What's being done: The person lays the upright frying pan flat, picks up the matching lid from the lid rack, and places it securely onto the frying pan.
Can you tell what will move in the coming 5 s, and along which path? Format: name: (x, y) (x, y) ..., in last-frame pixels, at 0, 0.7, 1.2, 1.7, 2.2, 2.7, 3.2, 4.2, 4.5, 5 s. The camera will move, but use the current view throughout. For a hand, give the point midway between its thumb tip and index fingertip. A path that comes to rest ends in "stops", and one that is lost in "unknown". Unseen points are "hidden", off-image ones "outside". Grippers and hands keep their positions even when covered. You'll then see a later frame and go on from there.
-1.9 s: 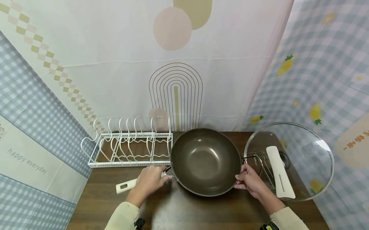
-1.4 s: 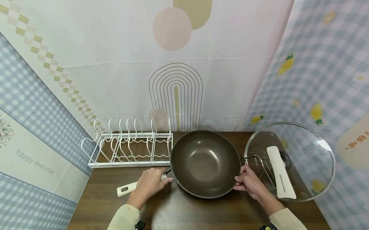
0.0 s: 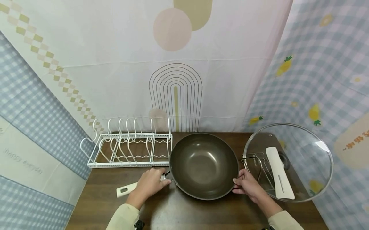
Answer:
left hand: (169, 178) (170, 171) (176, 166) (187, 161) (201, 162) (213, 161) (229, 165) (257, 170) (260, 171) (266, 174)
right hand: (237, 179) (238, 177) (240, 174) (246, 169) (252, 165) (260, 160) (267, 160) (280, 161) (285, 164) (288, 168)

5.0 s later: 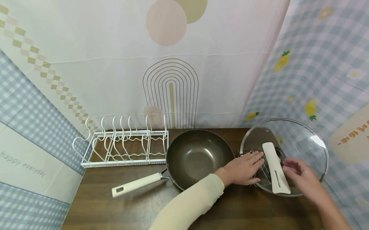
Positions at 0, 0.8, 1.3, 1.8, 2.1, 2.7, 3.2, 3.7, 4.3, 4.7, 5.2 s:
right hand: (284, 163) (282, 167) (277, 170) (270, 170) (269, 169) (266, 169) (265, 170) (266, 171) stops

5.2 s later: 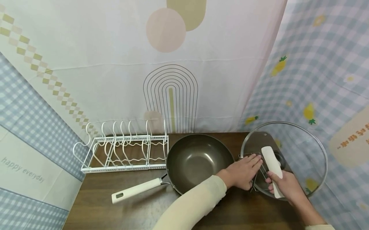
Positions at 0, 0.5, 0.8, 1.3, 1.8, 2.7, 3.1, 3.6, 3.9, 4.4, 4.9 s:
glass lid with cream handle: (284, 161) (291, 161) (295, 159) (302, 156) (311, 149) (316, 138) (309, 139) (297, 140) (287, 142) (270, 142) (256, 143)
left hand: (257, 171) (258, 171) (260, 172) (264, 169) (266, 168) (259, 170) (254, 170) (240, 169) (230, 169) (219, 171) (207, 170)
right hand: (269, 173) (274, 174) (278, 174) (284, 172) (291, 168) (295, 162) (290, 162) (282, 162) (275, 164) (262, 163) (250, 163)

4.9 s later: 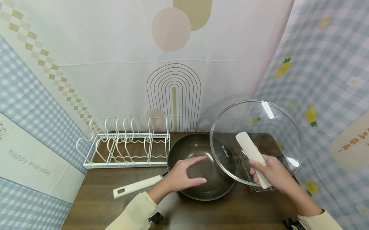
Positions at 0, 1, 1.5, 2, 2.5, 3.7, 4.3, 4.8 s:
glass lid with cream handle: (257, 144) (236, 149) (231, 150) (226, 152) (222, 154) (211, 161) (207, 164) (205, 166)
left hand: (207, 168) (183, 165) (166, 173) (157, 180) (154, 182) stops
right hand: (251, 163) (235, 166) (231, 168) (226, 170) (223, 171) (214, 174) (212, 175) (211, 175)

